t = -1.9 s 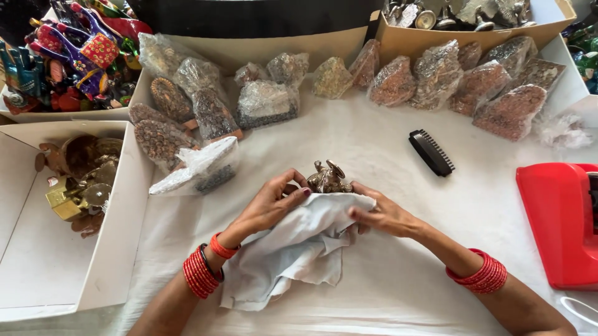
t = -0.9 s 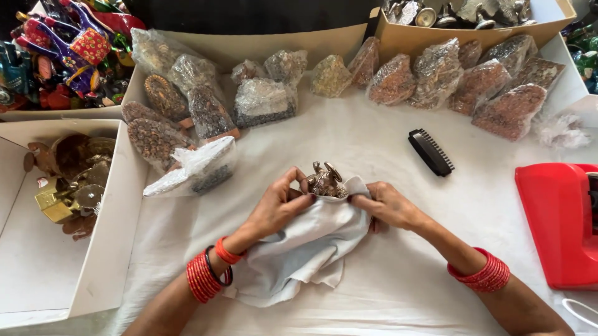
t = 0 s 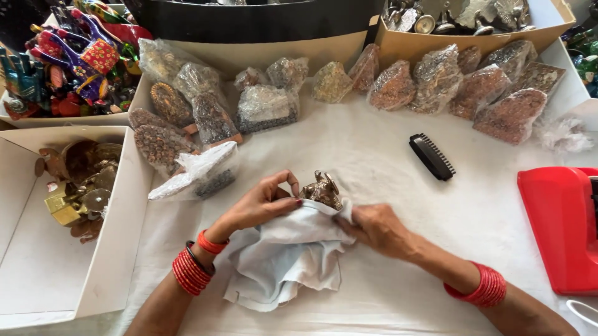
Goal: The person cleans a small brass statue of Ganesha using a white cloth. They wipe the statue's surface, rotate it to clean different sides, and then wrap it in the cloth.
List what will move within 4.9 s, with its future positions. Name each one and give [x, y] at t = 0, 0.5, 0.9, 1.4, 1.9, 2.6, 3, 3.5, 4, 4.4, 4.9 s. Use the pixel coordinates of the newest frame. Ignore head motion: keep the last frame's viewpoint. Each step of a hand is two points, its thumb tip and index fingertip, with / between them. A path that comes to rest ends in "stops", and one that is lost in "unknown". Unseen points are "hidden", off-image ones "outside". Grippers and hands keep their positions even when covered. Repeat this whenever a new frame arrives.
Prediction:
small brass Ganesha statue: [321, 193] [321, 193] [321, 193] [321, 193] [321, 193] [321, 193] [321, 193] [333, 194] [338, 194] [338, 193] [334, 198]
white cloth: [288, 252] [323, 257] [321, 285] [317, 273] [306, 256] [305, 250] [303, 251] [314, 249] [323, 247] [320, 239] [306, 251]
left hand: [298, 203]/[297, 197] [329, 276]/[342, 260] [337, 313]/[356, 304] [308, 247]/[305, 235] [295, 200]/[295, 213] [291, 190]/[290, 202] [289, 191]/[286, 204] [301, 197]/[294, 206] [311, 206]/[299, 210] [293, 185]/[288, 187] [308, 200]/[303, 182]
right hand: [341, 222]/[345, 221] [355, 276]/[350, 226] [354, 301]/[339, 271] [366, 241]/[370, 252] [350, 214]/[342, 224] [350, 213]/[351, 228] [353, 216]/[359, 228] [366, 208]/[368, 223] [370, 201]/[377, 214] [373, 212]/[383, 226] [340, 244]/[341, 251]

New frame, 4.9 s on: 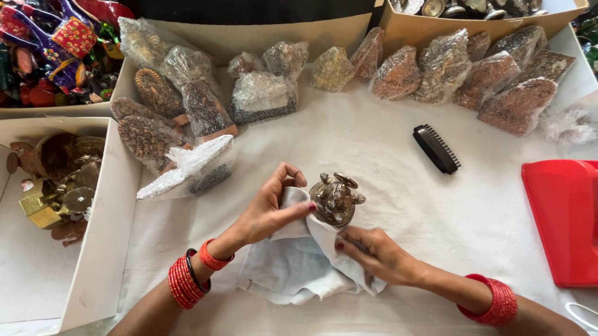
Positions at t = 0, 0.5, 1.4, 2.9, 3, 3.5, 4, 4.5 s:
small brass Ganesha statue: [335, 199] [338, 197] [347, 180] [364, 179] stops
white cloth: [306, 257] [307, 251] [325, 255] [331, 231] [314, 228] [328, 235] [312, 235] [303, 219]
left hand: [310, 204]/[304, 185] [306, 183]/[307, 175] [336, 220]/[335, 195] [312, 187]/[320, 183] [294, 170]/[301, 166] [311, 193]/[319, 187] [289, 177]/[300, 166] [298, 158]/[300, 154]
right hand: [341, 248]/[341, 254] [340, 231]/[330, 237] [367, 194]/[356, 193] [378, 193]/[383, 200] [365, 204]/[369, 207] [375, 193]/[384, 199] [357, 249]/[357, 247] [354, 230]/[354, 238]

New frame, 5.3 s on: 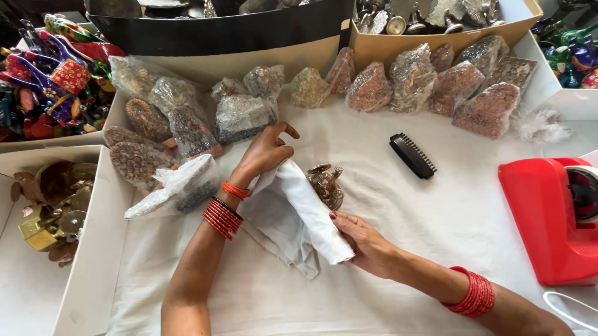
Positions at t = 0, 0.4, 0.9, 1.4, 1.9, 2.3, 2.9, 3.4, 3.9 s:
small brass Ganesha statue: [324, 187] [324, 187] [324, 187] [324, 187] [324, 187] [324, 187] [324, 187] [323, 193] [331, 197]
white cloth: [294, 215] [299, 223] [291, 219] [293, 217] [293, 213] [276, 211] [279, 218] [285, 232] [290, 220]
left hand: [288, 153]/[294, 137] [308, 164]/[319, 151] [295, 166]/[300, 152] [303, 157]/[305, 149] [298, 142]/[302, 129] [277, 156]/[285, 139] [287, 171]/[285, 165] [307, 210]/[316, 198] [332, 149]/[329, 142]
right hand: [333, 218]/[325, 227] [331, 249]/[325, 263] [328, 239]/[316, 258] [333, 218]/[322, 232] [332, 214]/[326, 230] [324, 256]/[327, 255] [321, 254]/[328, 251] [324, 269]/[334, 266] [343, 244]/[348, 251]

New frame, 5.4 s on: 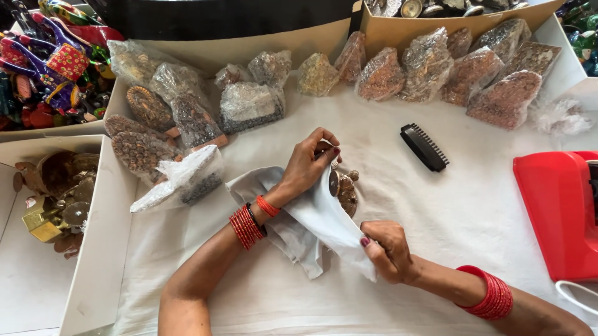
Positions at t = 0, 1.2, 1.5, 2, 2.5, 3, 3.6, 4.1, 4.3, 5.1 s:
small brass Ganesha statue: [342, 191] [342, 191] [342, 191] [337, 229] [341, 231] [374, 187] [393, 159] [380, 164] stops
white cloth: [306, 219] [324, 233] [310, 217] [287, 245] [283, 241] [288, 196] [333, 157] [325, 172] stops
left hand: [336, 150]/[335, 146] [336, 159]/[335, 151] [297, 118]/[298, 111] [295, 201]/[272, 171] [262, 221]/[252, 181] [258, 168]/[269, 165] [367, 179]/[375, 142] [335, 220]/[359, 187] [341, 208]/[357, 199] [346, 170]/[343, 169]
right hand: [369, 246]/[377, 255] [382, 214]/[383, 228] [368, 240]/[375, 246] [355, 214]/[343, 184] [344, 225]/[340, 190] [368, 180]/[379, 160] [396, 161]/[391, 142] [382, 165]/[382, 135] [380, 165]/[381, 135] [382, 161]/[377, 137]

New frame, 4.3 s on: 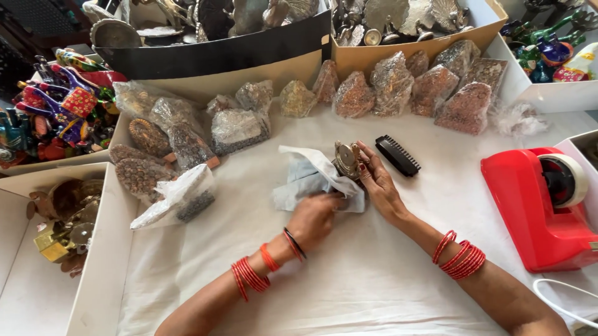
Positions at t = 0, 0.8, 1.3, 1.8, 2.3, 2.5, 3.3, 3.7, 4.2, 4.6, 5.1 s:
small brass Ganesha statue: [349, 161] [348, 164] [357, 158] [366, 152] [396, 137] [403, 141] [382, 153] [372, 159] [378, 155] [368, 153] [357, 174]
white cloth: [313, 180] [314, 178] [362, 122] [334, 170] [352, 141] [352, 140] [345, 154] [348, 128] [345, 160] [355, 187] [395, 297]
left hand: [328, 210]/[343, 201] [328, 173]/[326, 174] [392, 138]/[396, 106] [338, 189]/[351, 163] [391, 144]/[376, 117] [392, 139]/[395, 116] [388, 173]/[398, 141] [370, 122]/[370, 93] [361, 189]/[376, 161] [372, 236]/[379, 226] [400, 304]/[380, 289]
right hand: [359, 168]/[359, 142] [361, 165]/[356, 144] [376, 160]/[382, 140] [382, 155]/[373, 142] [394, 149]/[389, 138] [397, 149]/[392, 139] [387, 156]/[377, 149] [385, 154]/[378, 145] [388, 152]/[377, 146] [386, 154]/[375, 149] [377, 160]/[363, 155]

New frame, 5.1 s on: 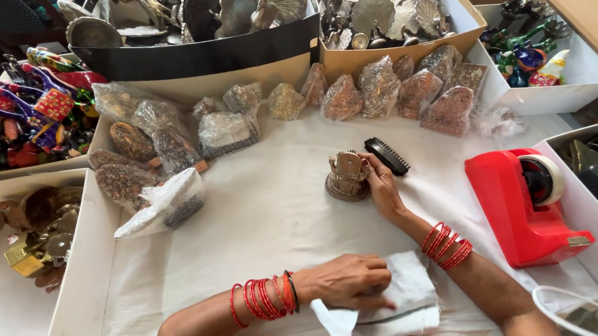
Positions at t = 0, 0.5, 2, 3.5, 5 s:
small brass Ganesha statue: [348, 176] [350, 177] [349, 180] [309, 179] [310, 190]
white cloth: [388, 297] [376, 299] [377, 238] [375, 203] [337, 201]
left hand: [393, 304]/[372, 290] [373, 251]/[366, 245] [340, 198]/[327, 171] [317, 173]/[297, 138] [292, 163]/[316, 164]
right hand: [366, 162]/[353, 158] [367, 163]/[357, 154] [348, 215]/[351, 203] [361, 176]/[383, 150] [340, 213]/[326, 201]

